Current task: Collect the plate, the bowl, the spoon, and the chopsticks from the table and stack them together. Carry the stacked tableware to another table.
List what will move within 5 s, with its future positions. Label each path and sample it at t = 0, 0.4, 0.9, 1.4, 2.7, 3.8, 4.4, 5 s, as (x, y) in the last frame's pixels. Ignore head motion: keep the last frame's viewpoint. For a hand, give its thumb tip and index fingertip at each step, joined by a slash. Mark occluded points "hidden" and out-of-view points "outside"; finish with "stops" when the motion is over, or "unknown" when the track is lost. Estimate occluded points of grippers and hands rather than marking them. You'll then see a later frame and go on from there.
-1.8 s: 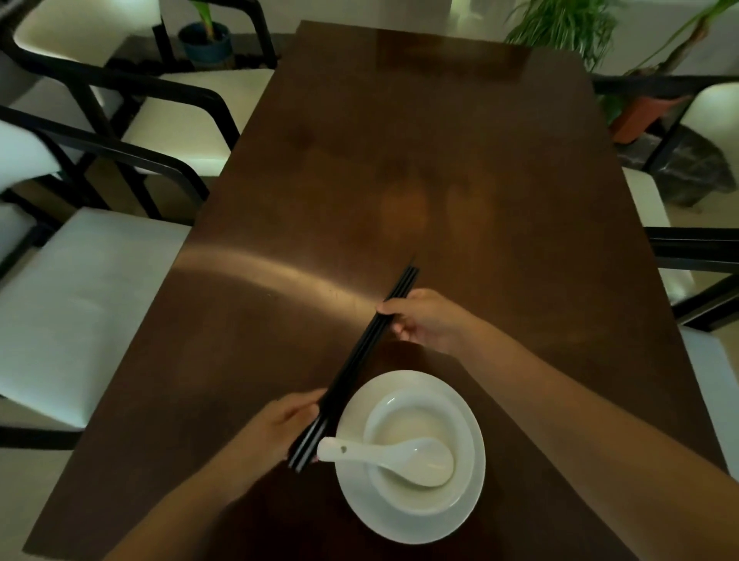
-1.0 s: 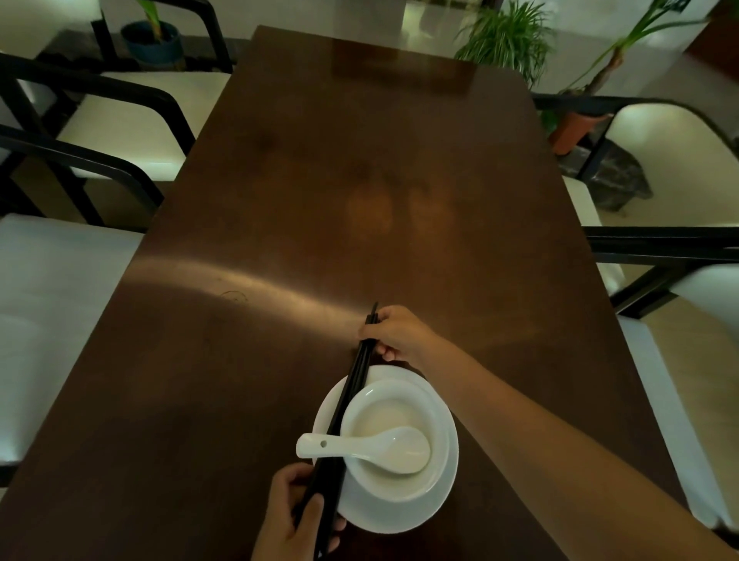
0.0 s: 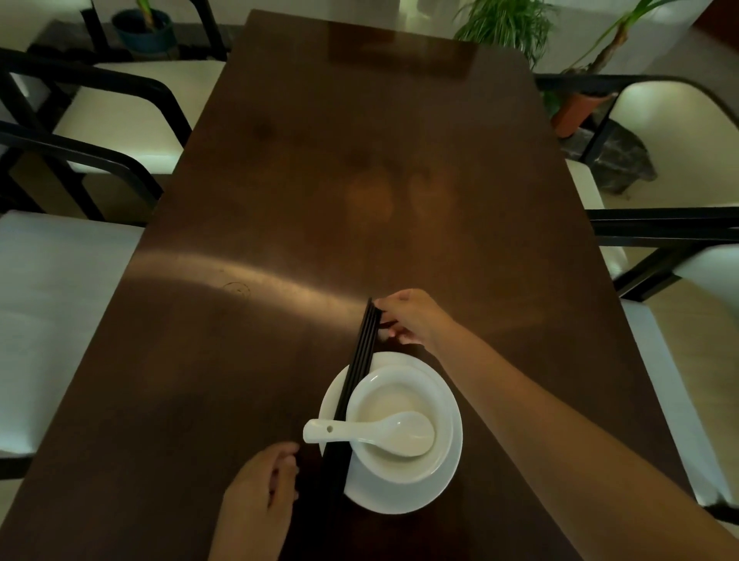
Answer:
bundle of black chopsticks: (349, 405) (350, 391) (350, 394) (401, 393) hidden hidden hidden hidden
stack of white ceramic spoons: (375, 433) (375, 433) (373, 430) (431, 415) hidden hidden hidden hidden
stack of small white bowls: (400, 423) (400, 423) (400, 421) (462, 407) hidden hidden hidden hidden
stack of white plates: (390, 434) (390, 434) (391, 432) (447, 422) hidden hidden hidden hidden
left hand: (291, 454)/(302, 439) (320, 391)/(337, 398) (332, 399)/(347, 407) (385, 381)/(397, 392) outside unknown
right hand: (377, 302)/(377, 309) (461, 426)/(455, 424) (441, 439)/(443, 426) (499, 432)/(500, 418) unknown

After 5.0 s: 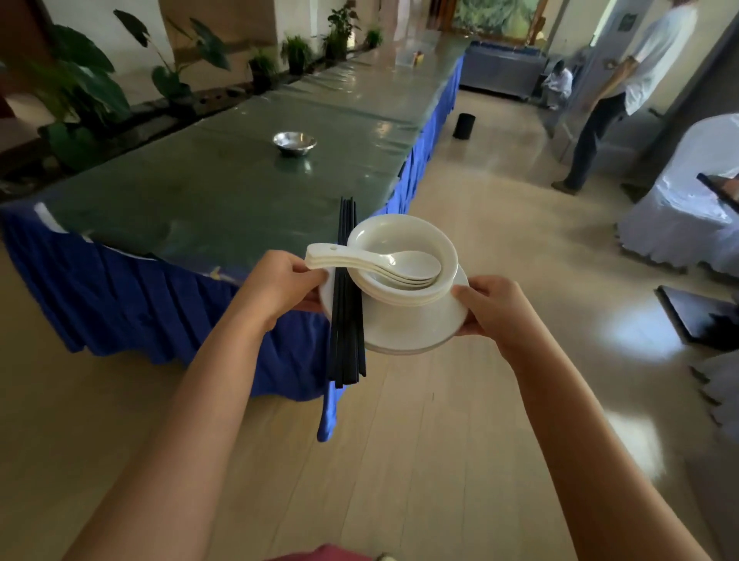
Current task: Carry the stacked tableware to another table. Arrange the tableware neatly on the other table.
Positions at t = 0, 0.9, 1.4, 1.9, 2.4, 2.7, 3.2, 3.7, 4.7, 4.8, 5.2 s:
bundle of black chopsticks: (346, 294) (353, 164) (324, 158) (294, 175) (279, 192) (281, 194) (281, 182) (280, 189) (223, 212) stops
stack of white ceramic spoons: (379, 263) (362, 151) (327, 147) (301, 169) (287, 186) (288, 187) (286, 171) stops
stack of small white bowls: (402, 259) (371, 147) (330, 141) (301, 162) (287, 179) (288, 181) (288, 169) stops
stack of white plates: (395, 297) (375, 162) (338, 147) (306, 165) (290, 181) stops
left hand: (321, 274)/(331, 278) (336, 158)/(346, 158) (316, 157)/(321, 156) (287, 174)/(291, 176) (270, 191)/(274, 195) (273, 194)/(276, 197) (295, 185)/(293, 195) (301, 199)/(305, 196) (250, 221)/(248, 227) (251, 221)/(246, 227) (251, 229)/(229, 229)
right hand: (459, 293)/(446, 300) (396, 157)/(393, 163) (347, 143)/(345, 147) (313, 161)/(310, 163) (298, 176)/(297, 178) (297, 177)/(300, 179) (293, 153)/(289, 153) (305, 187)/(307, 186) (223, 217)/(230, 216) (223, 217)/(229, 216) (221, 204)/(226, 210)

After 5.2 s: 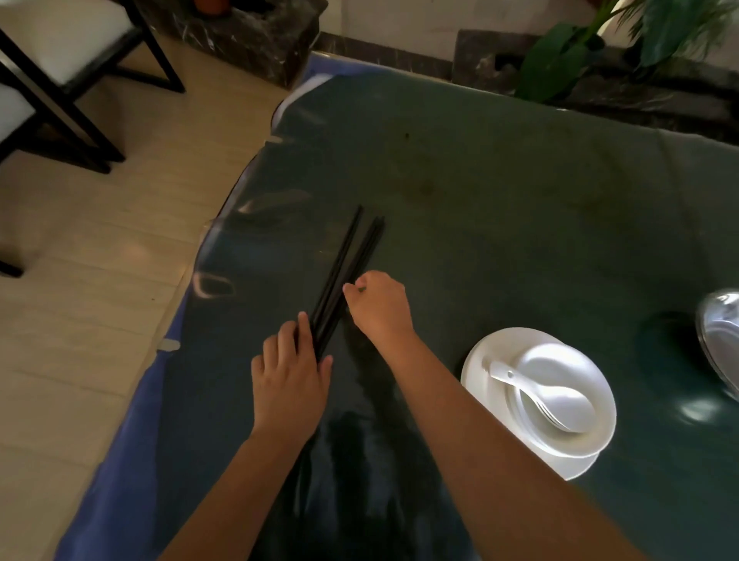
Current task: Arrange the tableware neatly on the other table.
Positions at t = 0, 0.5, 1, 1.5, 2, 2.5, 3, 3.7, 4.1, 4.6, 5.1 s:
bundle of black chopsticks: (336, 296) (350, 292) (350, 292) (350, 292) (350, 292) (341, 278) (332, 294) stops
stack of white ceramic spoons: (543, 396) (543, 396) (542, 382) (425, 301) (406, 290) (405, 285) stops
stack of small white bowls: (562, 399) (562, 399) (562, 399) (562, 399) (562, 399) (562, 399) (562, 399) (618, 387) (642, 300) (476, 310) (480, 310)
stack of white plates: (533, 404) (533, 404) (533, 404) (533, 404) (533, 404) (533, 404) (533, 404) (542, 404) (615, 387) stops
left hand: (322, 360)/(296, 319) (514, 355)/(502, 358) (499, 351)/(515, 363) (402, 330)/(413, 332) (384, 299)/(365, 286) (342, 286)/(327, 272) (396, 308)/(384, 302) (484, 393)/(503, 389) (552, 372)/(562, 378) (560, 376)/(559, 381) (557, 387)/(544, 376)
right hand: (347, 281)/(352, 292) (574, 389)/(559, 369) (577, 380)/(566, 367) (447, 263)/(438, 268) (420, 249)/(409, 255) (415, 245)/(404, 249) (501, 243)/(494, 236) (635, 400)/(624, 377) (640, 313)/(630, 296) (500, 308)/(483, 294) (670, 391)/(664, 381)

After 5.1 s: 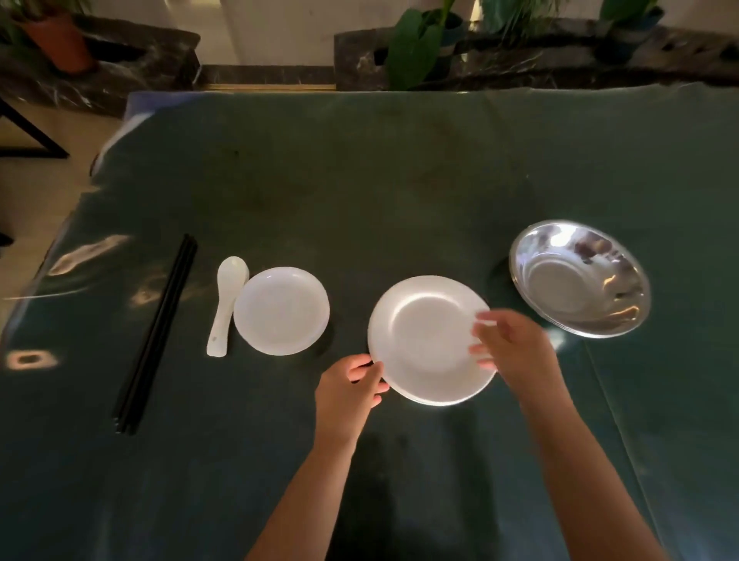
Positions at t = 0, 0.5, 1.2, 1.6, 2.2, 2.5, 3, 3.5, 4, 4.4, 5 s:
stack of white ceramic spoons: (226, 303) (226, 303) (226, 303) (226, 303) (226, 303) (226, 303) (226, 303) (226, 303) (226, 294) (224, 267) (226, 272)
stack of small white bowls: (282, 310) (282, 310) (282, 310) (282, 310) (283, 311) (295, 281) (306, 266) (304, 279) stops
stack of white plates: (433, 340) (429, 328) (425, 280) (431, 267) stops
left hand: (380, 361)/(375, 353) (380, 347)/(377, 335) (380, 298)/(375, 289) (315, 375)/(322, 372) (247, 311)/(249, 286) (247, 276)/(265, 261) (259, 262)/(273, 248) (232, 349)/(204, 314) (223, 355)/(220, 334) (218, 317)/(216, 301) (164, 362)/(152, 324)
right hand: (477, 335)/(474, 326) (485, 361)/(479, 349) (473, 309)/(469, 300) (385, 333)/(386, 331) (319, 305)/(313, 282) (331, 278)/(322, 256) (339, 262)/(329, 241) (237, 239)/(230, 218) (241, 253)/(230, 260) (238, 234)/(228, 231) (186, 232)/(191, 222)

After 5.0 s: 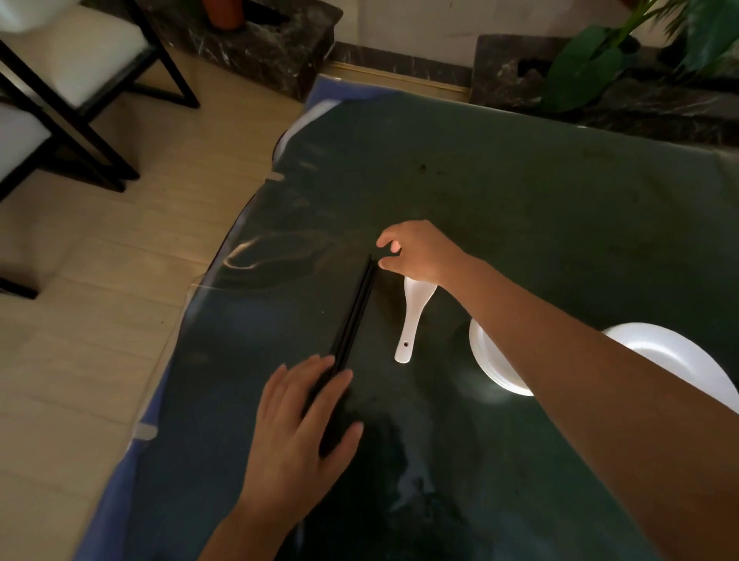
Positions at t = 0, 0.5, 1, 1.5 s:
bundle of black chopsticks: (342, 353) (332, 360) (329, 338) (330, 329)
left hand: (363, 427)/(354, 373) (301, 479)/(333, 421) (313, 436)/(337, 389) (315, 423)/(342, 364)
right hand: (380, 258)/(380, 244) (352, 269)/(363, 252) (338, 246)/(352, 232) (343, 237)/(355, 225)

